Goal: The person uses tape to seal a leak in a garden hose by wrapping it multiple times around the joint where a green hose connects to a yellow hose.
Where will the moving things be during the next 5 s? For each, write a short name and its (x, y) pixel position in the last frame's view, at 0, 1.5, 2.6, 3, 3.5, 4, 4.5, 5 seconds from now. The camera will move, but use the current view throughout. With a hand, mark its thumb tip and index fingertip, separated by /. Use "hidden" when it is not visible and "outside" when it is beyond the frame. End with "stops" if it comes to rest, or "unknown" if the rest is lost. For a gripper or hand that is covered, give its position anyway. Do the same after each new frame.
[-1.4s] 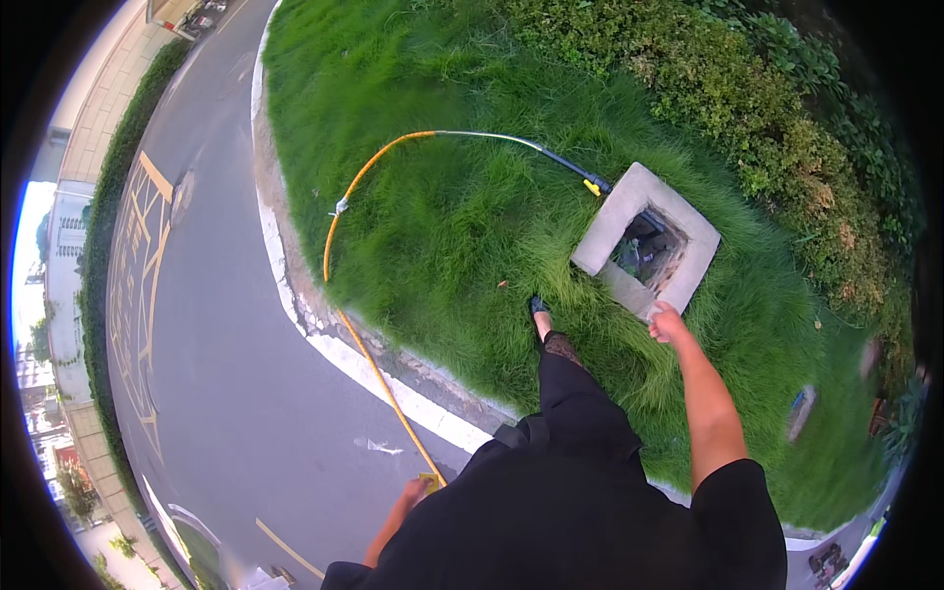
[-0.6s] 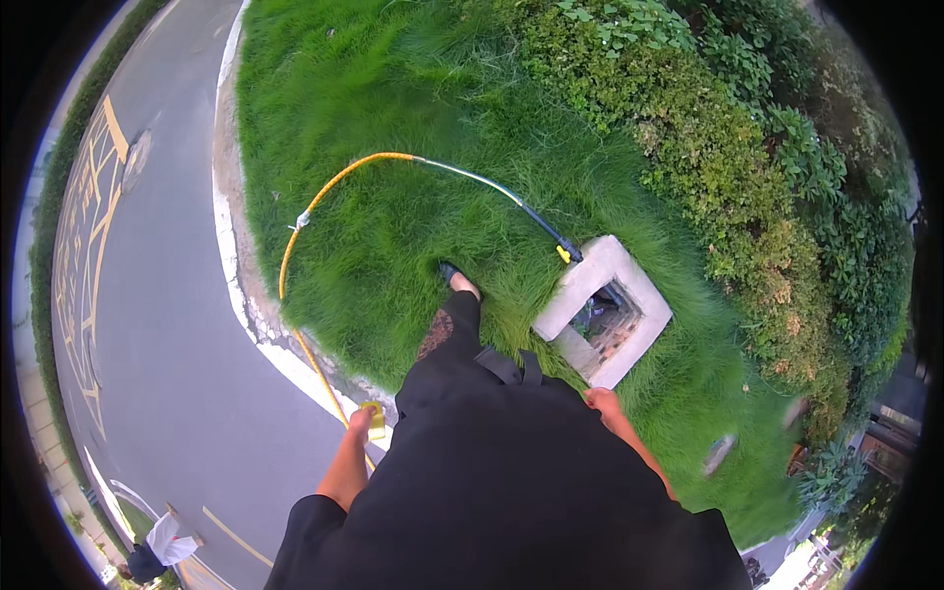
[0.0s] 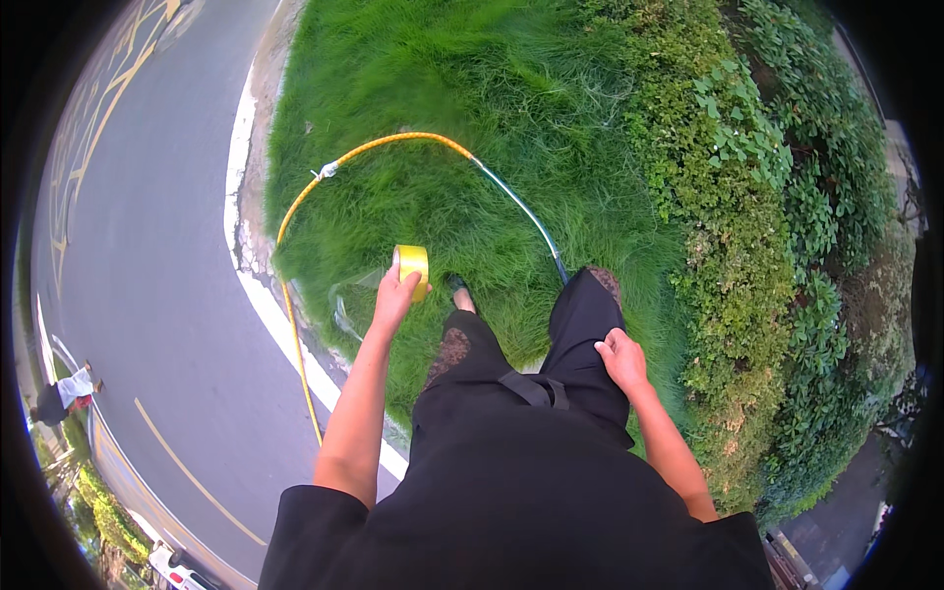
yellowish roll of clear tape: (411, 271) (451, 233) (556, 412) (568, 315) (500, 258) (481, 294) (486, 305) (486, 305)
joined yellow and green garden hose: (460, 149) (460, 149) (460, 149) (460, 149) (460, 149) (469, 157) (447, 253) (485, 260)
left hand: (415, 275)/(417, 263) (451, 238)/(455, 238) (477, 405)/(489, 391) (520, 272)/(515, 266) (486, 246)/(485, 252) (465, 288)/(466, 294) (438, 252)/(443, 237) (467, 292)/(482, 278)
right hand: (597, 347)/(610, 347) (612, 255)/(608, 251) (632, 248)/(640, 240) (732, 219)/(736, 229) (613, 191)/(617, 188) (496, 195)/(508, 188) (516, 241)/(522, 231) (534, 249)/(532, 235)

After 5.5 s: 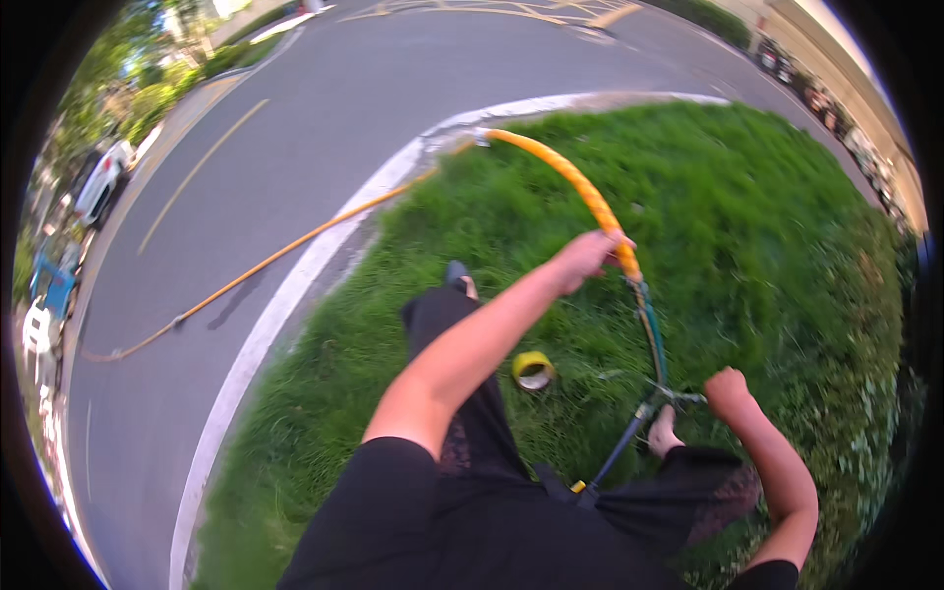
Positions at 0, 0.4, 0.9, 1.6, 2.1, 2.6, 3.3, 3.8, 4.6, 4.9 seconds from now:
yellowish roll of clear tape: (533, 372) (591, 384) (602, 358) (575, 286) (586, 298) (605, 331) (569, 360) (574, 347) (579, 353) (587, 338)
joined yellow and green garden hose: (628, 264) (646, 247) (634, 232) (641, 227) (652, 225) (665, 227) (701, 223) (688, 240) stops
left hand: (631, 238)/(639, 252) (638, 236)/(648, 250) (627, 230)/(635, 241) (618, 241)/(631, 248) (628, 229)/(638, 242) (640, 258)/(643, 253) (646, 292)/(651, 274) (641, 274)/(642, 258) (650, 271)/(645, 260) (651, 267)/(648, 256)
right hand: (714, 403)/(716, 401) (735, 279)/(739, 274) (662, 212)/(662, 211) (718, 212)/(724, 211) (716, 287)/(722, 278) (712, 174)/(720, 180) (612, 260)/(614, 259) (653, 262)/(650, 269) (611, 342)/(608, 340) (582, 264)/(569, 259)

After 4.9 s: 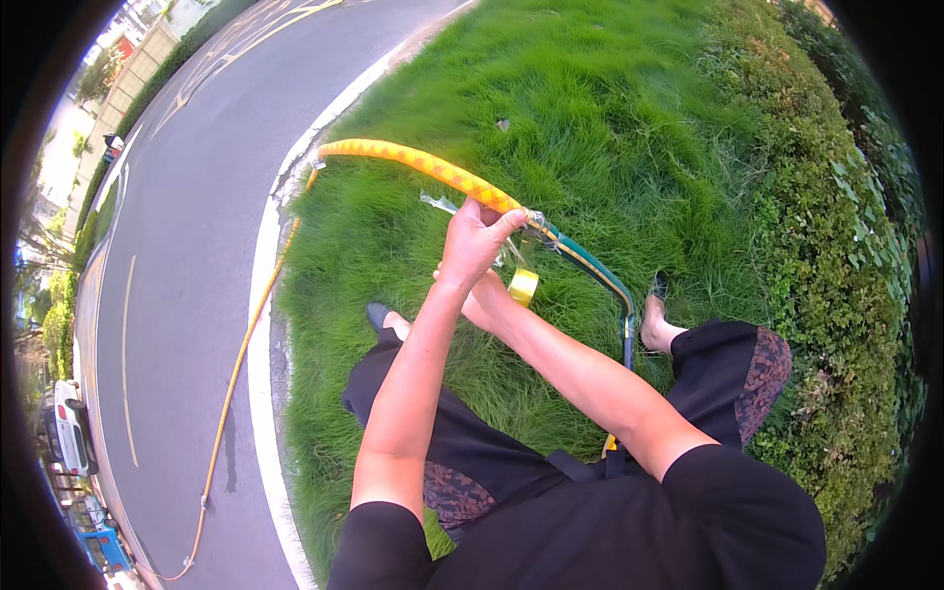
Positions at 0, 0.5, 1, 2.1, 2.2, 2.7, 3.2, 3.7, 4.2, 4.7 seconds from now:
yellowish roll of clear tape: (522, 288) (523, 281) (522, 288) (534, 270) (533, 269) (523, 295) (528, 297) (559, 203) (545, 286) (546, 299)
joined yellow and green garden hose: (509, 206) (502, 207) (497, 208) (516, 193) (513, 196) (497, 207) (506, 221) (541, 139) (519, 217) (514, 243)
left hand: (519, 214)/(508, 202) (515, 215)/(507, 204) (514, 214)/(504, 201) (528, 198)/(518, 186) (524, 199)/(514, 188) (510, 209)/(501, 202) (515, 225)/(509, 219) (481, 195)/(495, 158) (515, 247)/(524, 208) (511, 260)/(514, 237)
right hand: (452, 254)/(439, 253) (453, 229)/(439, 228) (435, 284)/(427, 285) (481, 269)/(487, 257) (488, 268)/(478, 274) (559, 298)/(563, 312) (571, 157)/(576, 156) (597, 198)/(599, 195) (622, 265)/(625, 256) (622, 280)/(626, 277)

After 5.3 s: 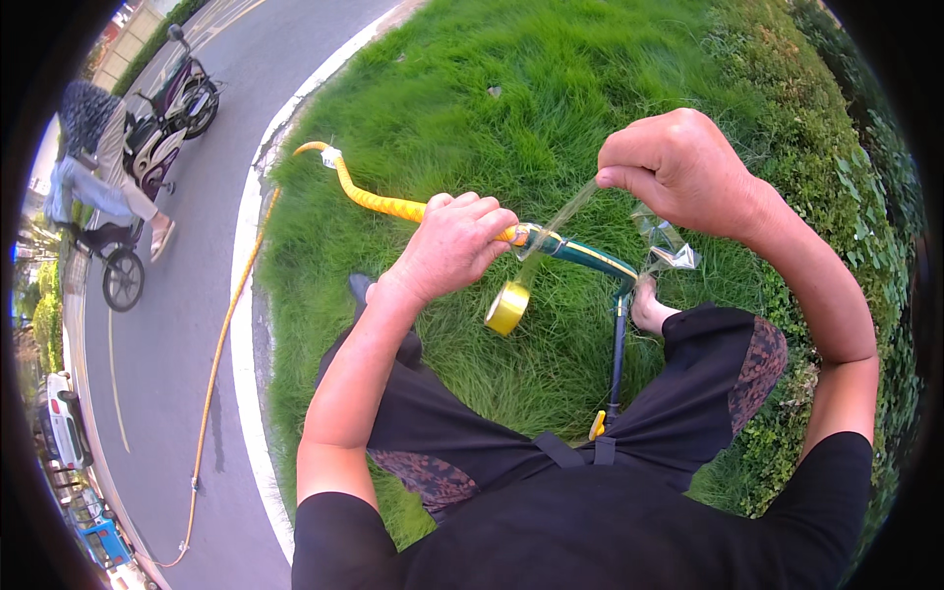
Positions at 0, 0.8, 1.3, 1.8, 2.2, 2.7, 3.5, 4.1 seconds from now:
yellowish roll of clear tape: (507, 307) (519, 296) (493, 309) (494, 313) (499, 313) (526, 294) (514, 294) (497, 291)
joined yellow and green garden hose: (507, 233) (491, 263) (484, 251) (483, 254) (494, 260) (495, 270) (504, 287) (482, 289)
left hand: (507, 245)/(508, 229) (495, 282)/(484, 263) (489, 261)/(481, 238) (480, 260)/(477, 252) (490, 264)/(482, 257) (498, 269)/(496, 262) (499, 288)/(503, 273) (487, 289)/(485, 277)
right hand: (609, 170)/(619, 165) (639, 122)/(641, 129) (514, 265)/(535, 252) (542, 257)/(561, 242) (560, 212)/(565, 202) (548, 227)/(556, 214) (440, 209)/(461, 203) (536, 166)/(527, 154)

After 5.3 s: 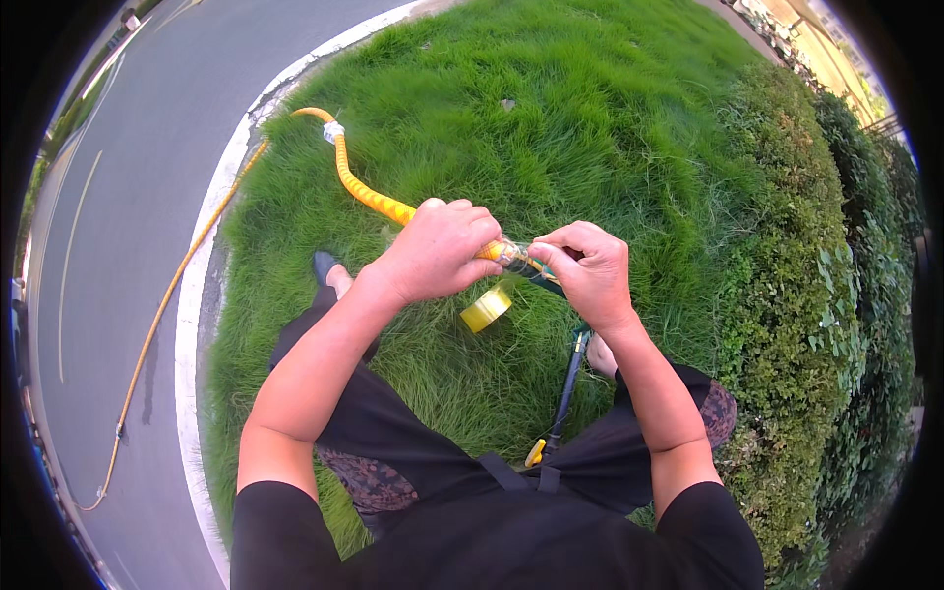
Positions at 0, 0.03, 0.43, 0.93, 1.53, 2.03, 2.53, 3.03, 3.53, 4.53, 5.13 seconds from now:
yellowish roll of clear tape: (485, 308) (485, 308) (485, 308) (461, 315) (481, 311) (481, 311) (481, 311) (481, 311) hidden hidden (475, 298)
joined yellow and green garden hose: (494, 251) (494, 253) (490, 246) (492, 259) (477, 253) (456, 232) (468, 234) (470, 225) (356, 187) (456, 228) (444, 255)
left hand: (494, 272)/(485, 248) (495, 271)/(486, 248) (490, 263)/(484, 241) (475, 261)/(486, 251) (478, 265)/(474, 251) (481, 253)/(473, 242) (486, 256)/(480, 244) (487, 266)/(488, 248) (492, 232)/(495, 214) (470, 259)/(466, 257) (453, 269)/(450, 253)
right hand: (535, 250)/(538, 245) (534, 250)/(539, 245) (505, 270)/(517, 267) (469, 315)/(471, 303) (507, 279)/(515, 274) (487, 272)/(487, 272) (493, 273)/(490, 263) (481, 299)/(470, 261) (403, 289)/(396, 271) (477, 307)/(477, 282) (448, 306)/(445, 314)

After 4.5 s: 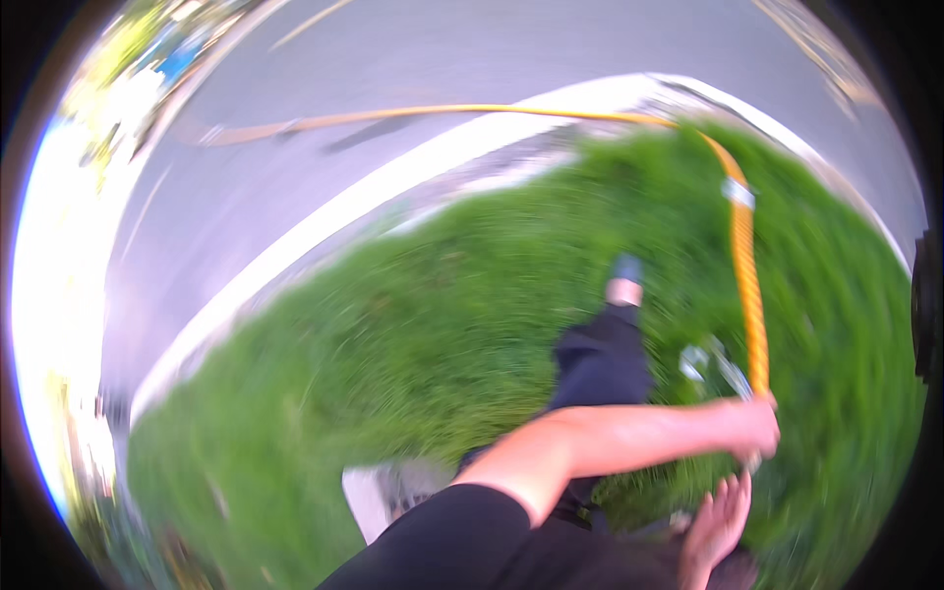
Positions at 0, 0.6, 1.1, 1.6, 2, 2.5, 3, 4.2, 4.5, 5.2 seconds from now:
yellowish roll of clear tape: hidden (690, 435) (643, 526) (714, 513) (712, 493) (658, 434) hidden hidden (708, 408) (678, 469)
joined yellow and green garden hose: (761, 420) (749, 433) (755, 436) (753, 450) (746, 444) (743, 375) (696, 347) (724, 445) (728, 437) (732, 435)
left hand: (744, 443)/(744, 439) (742, 444)/(751, 435) (746, 443)/(757, 436) (742, 459)/(753, 452) (742, 457)/(747, 449) (727, 449)/(732, 441) (703, 434)/(712, 426) (721, 448)/(728, 449) (722, 438)/(734, 436) (725, 441)/(735, 433)
right hand: (735, 487)/(741, 467) (699, 440)/(688, 437) (700, 488)/(680, 493) (803, 502)/(798, 502) (706, 456)/(703, 457) (691, 404)/(682, 413) (667, 354)/(661, 365) (721, 378)/(710, 376) (738, 384)/(727, 382) (647, 481)/(687, 465)

